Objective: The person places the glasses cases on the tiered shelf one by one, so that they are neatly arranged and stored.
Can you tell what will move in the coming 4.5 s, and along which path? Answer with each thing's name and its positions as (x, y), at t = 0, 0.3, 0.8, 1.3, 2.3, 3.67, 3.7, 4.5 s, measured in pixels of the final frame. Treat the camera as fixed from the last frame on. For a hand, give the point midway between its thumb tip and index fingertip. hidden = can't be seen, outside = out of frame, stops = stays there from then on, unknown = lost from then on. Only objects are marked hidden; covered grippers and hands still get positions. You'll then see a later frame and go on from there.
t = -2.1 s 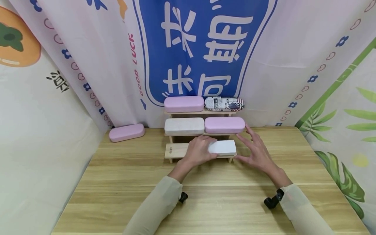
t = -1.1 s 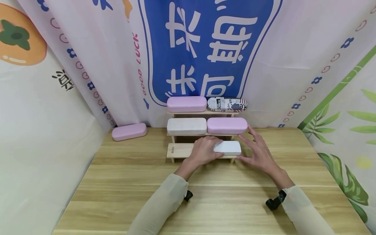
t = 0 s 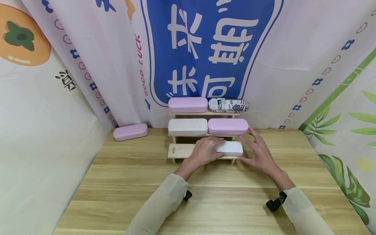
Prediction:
left hand: (220, 147) (218, 148) (206, 145) (189, 143) (137, 124) (132, 131) stops

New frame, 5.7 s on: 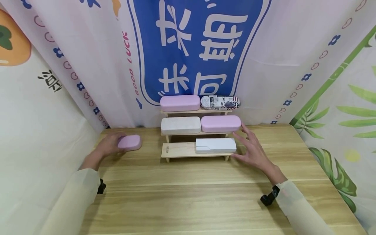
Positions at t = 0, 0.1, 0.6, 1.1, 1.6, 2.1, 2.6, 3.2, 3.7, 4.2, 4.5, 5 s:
pink glasses case: (123, 144) (124, 144) (125, 151) (127, 155) (134, 151) (142, 151) (150, 150) (158, 149) (164, 148) (170, 148) stops
left hand: (121, 142) (122, 143) (124, 150) (127, 154) (131, 151) (138, 151) (146, 150) (155, 149) (162, 149) (167, 149) stops

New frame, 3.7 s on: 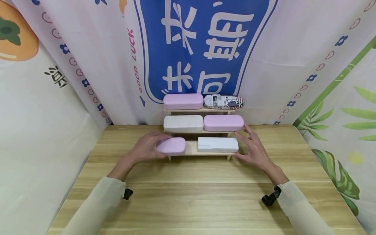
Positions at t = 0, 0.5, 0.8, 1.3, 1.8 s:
pink glasses case: (167, 146) (172, 146) (174, 146) stops
left hand: (164, 147) (170, 147) (172, 146) stops

